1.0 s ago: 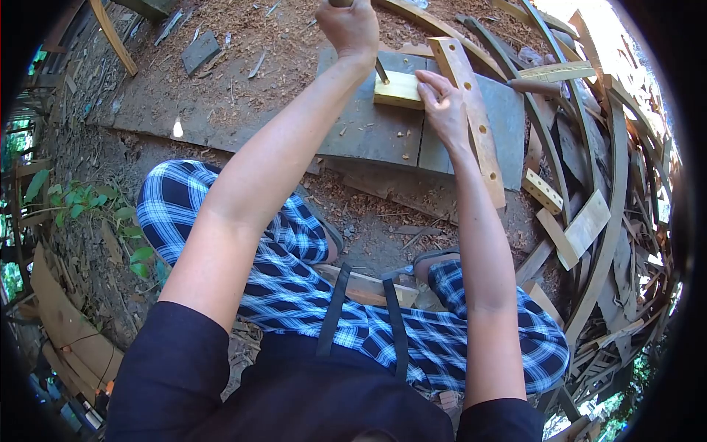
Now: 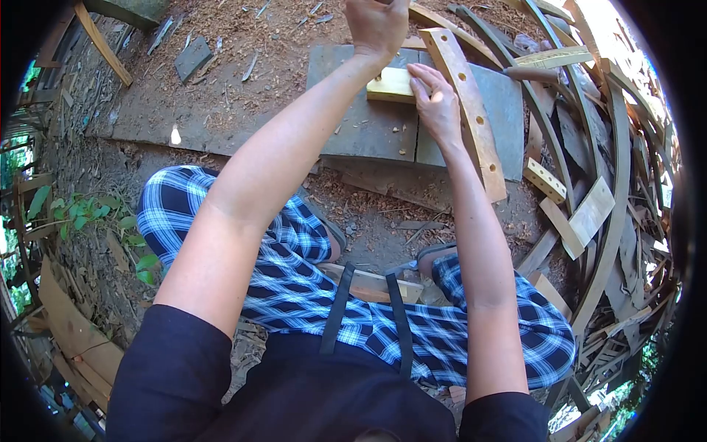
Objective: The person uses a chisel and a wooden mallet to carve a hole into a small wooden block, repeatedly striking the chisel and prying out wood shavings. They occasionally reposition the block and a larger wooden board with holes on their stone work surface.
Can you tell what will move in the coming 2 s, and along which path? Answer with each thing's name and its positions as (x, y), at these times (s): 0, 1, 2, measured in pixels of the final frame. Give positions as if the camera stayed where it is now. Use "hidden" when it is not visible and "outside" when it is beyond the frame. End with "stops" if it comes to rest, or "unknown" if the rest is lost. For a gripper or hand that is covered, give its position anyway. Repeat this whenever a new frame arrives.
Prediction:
chisel with cylindrical handle: (382, 13) outside outside

